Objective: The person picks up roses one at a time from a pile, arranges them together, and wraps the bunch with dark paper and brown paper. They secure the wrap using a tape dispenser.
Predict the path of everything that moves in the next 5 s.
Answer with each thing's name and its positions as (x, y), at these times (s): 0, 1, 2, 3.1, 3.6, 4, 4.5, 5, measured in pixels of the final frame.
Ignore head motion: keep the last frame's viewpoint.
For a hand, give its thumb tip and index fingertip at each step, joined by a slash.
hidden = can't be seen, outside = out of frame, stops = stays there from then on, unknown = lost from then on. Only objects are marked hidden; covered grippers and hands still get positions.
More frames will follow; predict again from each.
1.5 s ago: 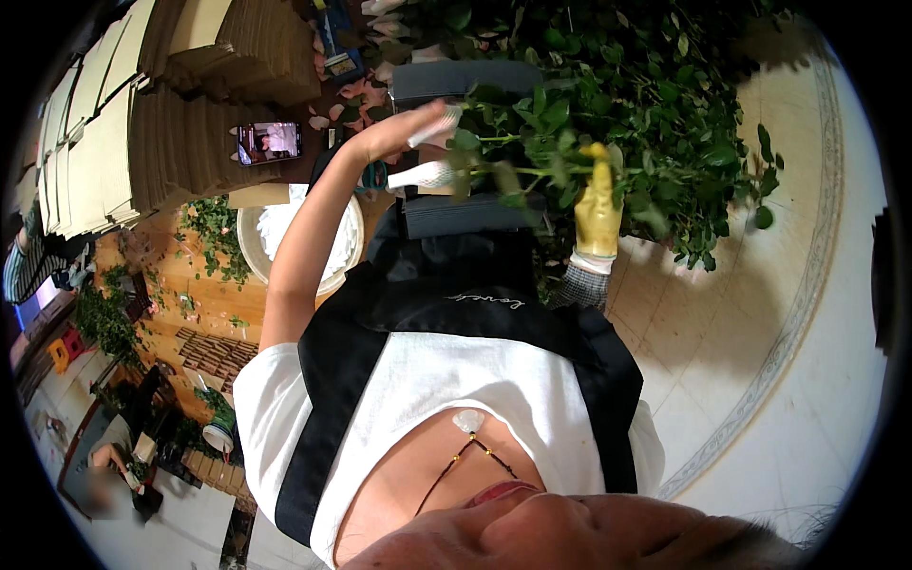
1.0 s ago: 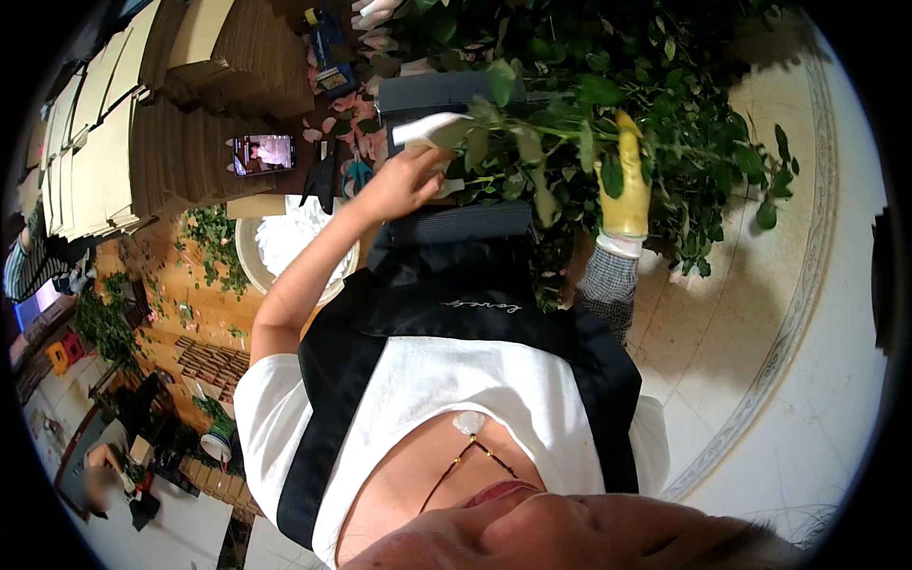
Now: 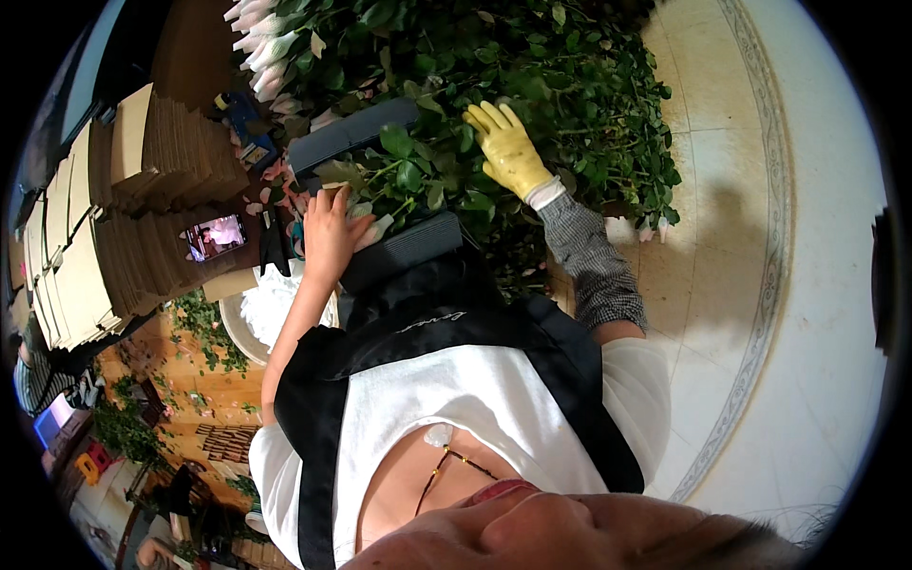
pink rose with leafy stem: (449, 197) (452, 197) (445, 184) (429, 212) stops
pink rose with leafy stem: (435, 171) (435, 171) (435, 171) (435, 171) (428, 187) (435, 186) (432, 194) (432, 194)
left hand: (366, 218)/(346, 187) (362, 235)/(347, 208) (379, 218)/(363, 187) (375, 222)/(370, 185) (375, 219)/(363, 185) (374, 222)/(364, 187) (370, 223)/(355, 187) (365, 225)/(347, 190)
right hand: (478, 163)/(471, 116) (495, 155)/(488, 129) (522, 153)/(499, 121) (539, 201)/(538, 156) (411, 175)/(404, 166) (412, 183)/(411, 178) (420, 192)/(407, 165) outside

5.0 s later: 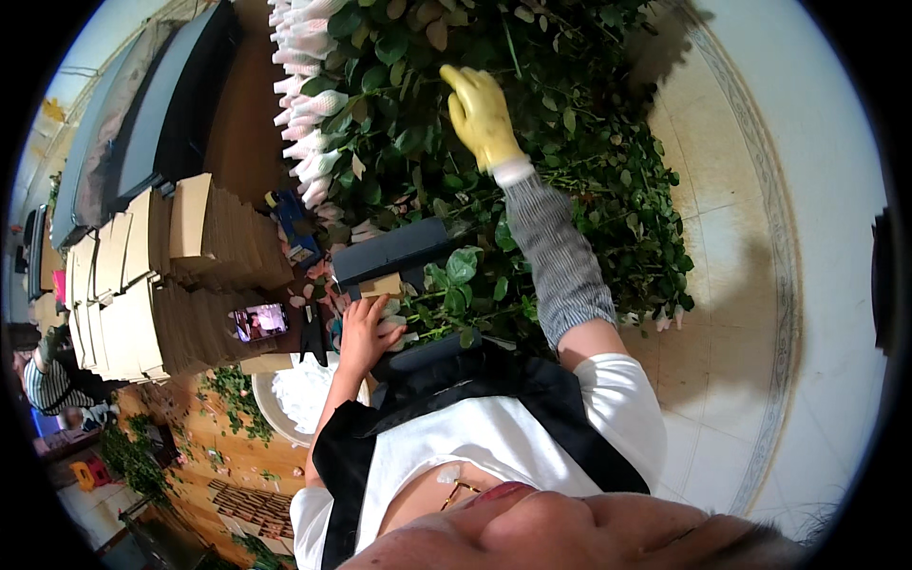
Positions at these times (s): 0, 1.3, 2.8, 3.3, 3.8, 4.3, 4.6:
pink rose with leafy stem: hidden (465, 257) (454, 264) (454, 264) (447, 264) (447, 273) (453, 271)
right hand: (455, 97)/(448, 71) (515, 251)/(497, 248) (410, 281)/(397, 265) (434, 284)/(419, 255) (419, 280)/(407, 268) (380, 292)/(360, 278) (417, 281)/(411, 276)

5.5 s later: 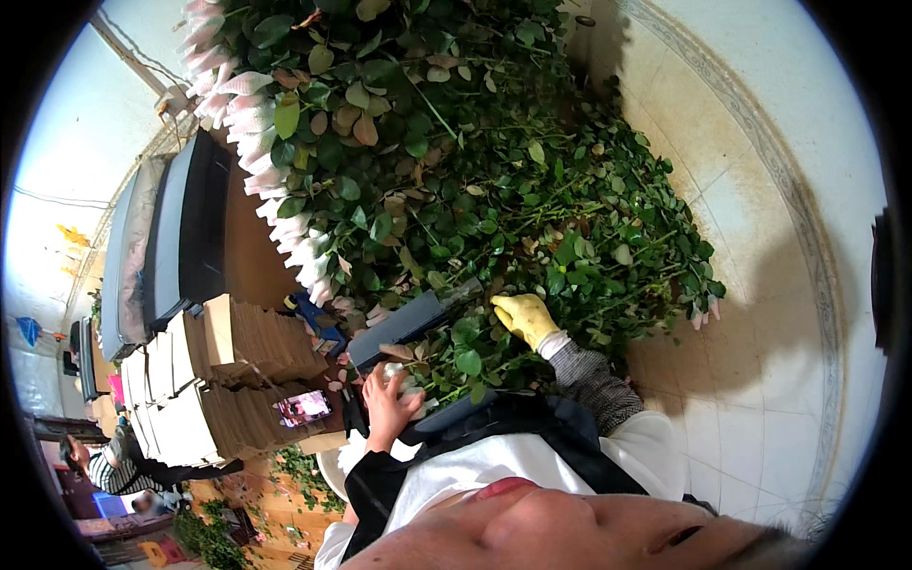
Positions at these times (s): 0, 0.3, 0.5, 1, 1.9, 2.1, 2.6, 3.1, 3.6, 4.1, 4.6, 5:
pink rose with leafy stem: hidden hidden hidden hidden (413, 147) (371, 196) (479, 296) (487, 335) (489, 337) (436, 339) stops
pink rose with leafy stem: hidden hidden hidden hidden (392, 95) (355, 156) (430, 313) (454, 332) (461, 330) (357, 375) stops
white mesh bud sleeve: (424, 407) (424, 407) (424, 407) (424, 407) (424, 407) (424, 407) (424, 407) (424, 407) (424, 407) (424, 407) (424, 407) (398, 411)
white mesh bud sleeve: hidden hidden hidden hidden (324, 218) (266, 269) (331, 321) (398, 368) stops
white mesh bud sleeve: hidden hidden hidden hidden (270, 158) (229, 221) (344, 364) (370, 366) (382, 346) (315, 386) stops
left hand: (419, 396)/(403, 374) (418, 397)/(401, 375) (419, 397)/(402, 375) (424, 397)/(405, 374) (426, 391)/(407, 369) (428, 391)/(409, 369) (436, 388)/(415, 368) (426, 393)/(403, 375) (425, 395)/(405, 372) (405, 403)/(405, 406) (385, 407)/(386, 413) (378, 412)/(383, 419)
right hand: (496, 313)/(492, 302) (498, 261)/(489, 234) (434, 76)/(429, 43) outside (418, 109)/(418, 104) (397, 171)/(398, 170) (503, 278)/(474, 277) (512, 324)/(494, 311) (516, 332)/(503, 311) (430, 387)/(403, 372) (452, 394)/(456, 384) (452, 395)/(454, 386)

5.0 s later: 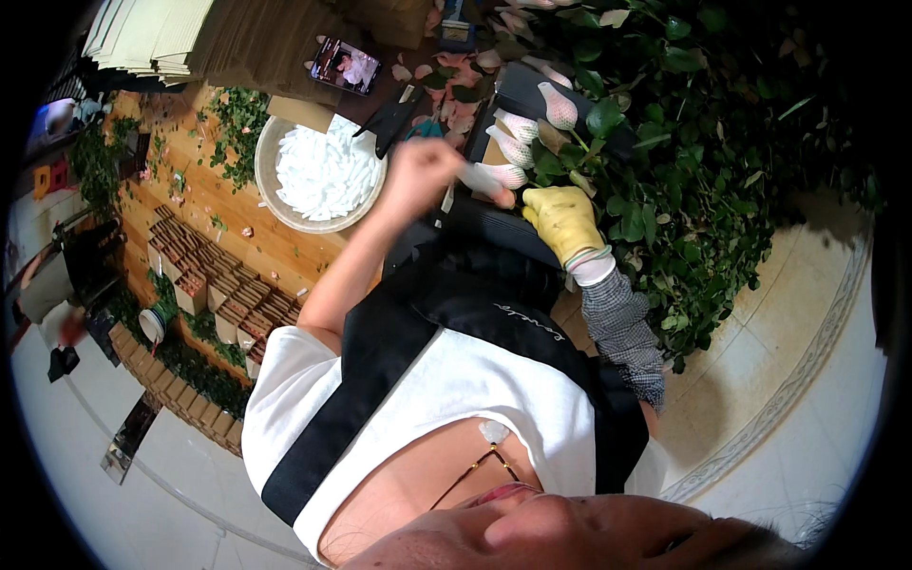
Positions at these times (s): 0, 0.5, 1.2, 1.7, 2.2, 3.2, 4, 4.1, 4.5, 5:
pink rose with leafy stem: (606, 165) (606, 165) (606, 165) (606, 165) (606, 165) (606, 174) (583, 157) (587, 161) (596, 171) (583, 162)
white mesh bud sleeve: (510, 147) (510, 147) (471, 103) hidden hidden hidden hidden hidden hidden hidden
white mesh bud sleeve: (517, 125) (517, 125) (517, 125) (529, 131) (452, 137) hidden hidden hidden hidden hidden
white mesh bud sleeve: (559, 107) (559, 107) (559, 107) (559, 107) (559, 107) (570, 116) (310, 152) (290, 182) hidden hidden
left hand: (450, 154)/(445, 165) (487, 159)/(478, 160) (441, 95)/(438, 98) (524, 132)/(503, 129) (465, 128)/(464, 125) (554, 119)/(533, 104) (325, 140)/(318, 147) (294, 166)/(277, 171) (394, 143)/(392, 143) (480, 152)/(482, 145)
right hand: (522, 211)/(533, 207) (527, 196)/(537, 190) (535, 175)/(544, 167) (550, 148)/(560, 155) (579, 132)/(611, 104) (570, 162)/(577, 150) (584, 156)/(583, 135) (583, 163)/(584, 141) (580, 181)/(599, 147) (525, 175)/(532, 153)

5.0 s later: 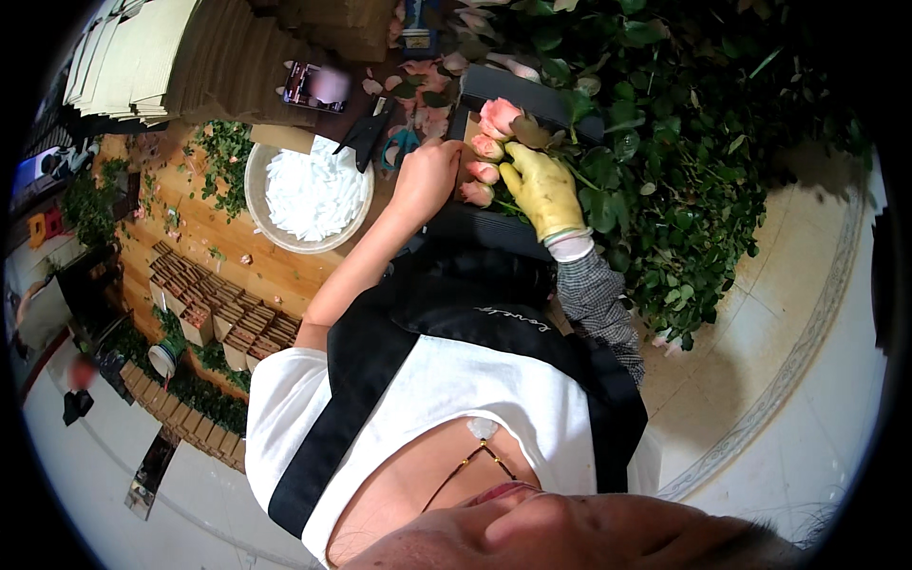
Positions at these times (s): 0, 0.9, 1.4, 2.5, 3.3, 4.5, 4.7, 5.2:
brown cardboard sheet: hidden hidden hidden hidden hidden (450, 102) (489, 157) (488, 162)
left hand: (458, 154)/(460, 147) (441, 173)/(449, 151) (490, 206)/(484, 179) (494, 159)/(481, 129) (415, 167)/(418, 154) (446, 89)/(441, 56) (485, 155)/(468, 149) (488, 194)/(509, 129)
right hand: (504, 172)/(509, 149) (498, 186)/(502, 153) (513, 153)/(519, 141) (512, 148)/(517, 118) (495, 182)/(500, 151) (493, 175)/(499, 152) (516, 164)/(513, 149) (496, 154)/(512, 151)

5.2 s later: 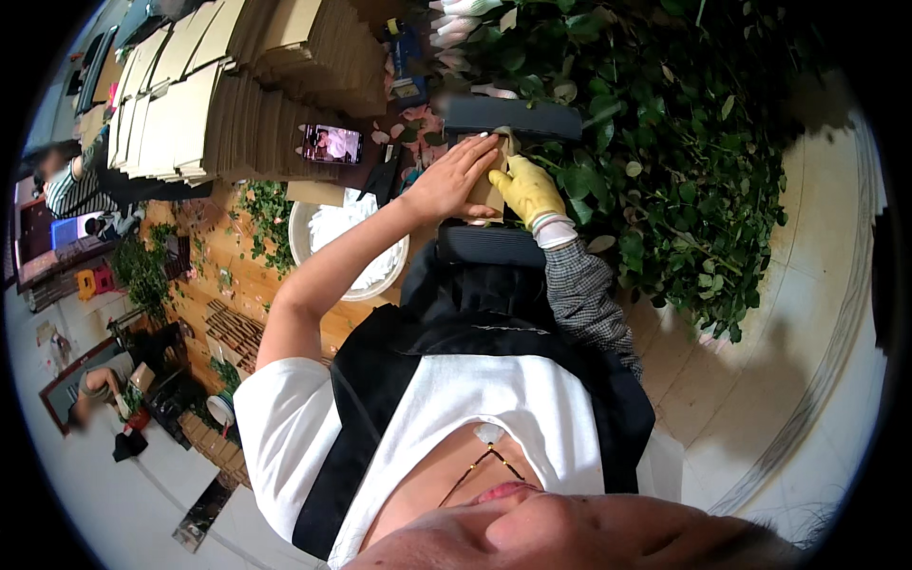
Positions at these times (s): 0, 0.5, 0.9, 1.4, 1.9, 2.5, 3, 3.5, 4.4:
brown cardboard sheet: (487, 182) (489, 182) (493, 179) (481, 147) hidden hidden hidden hidden hidden
left hand: (493, 211)/(497, 147) (499, 207)/(499, 147) (496, 203)/(502, 148) (479, 214)/(500, 169) (476, 211)/(494, 168) (477, 204)/(502, 161) (485, 189)/(469, 133) (488, 196)/(475, 170) (395, 199)/(383, 188)
right hand: (493, 173)/(511, 168) (546, 266)/(545, 246) (504, 241)/(508, 227) (502, 170)/(507, 147) (513, 139)/(512, 119) (521, 148)/(514, 122) (516, 157)/(529, 156) (591, 189)/(590, 135) (505, 200)/(487, 185)

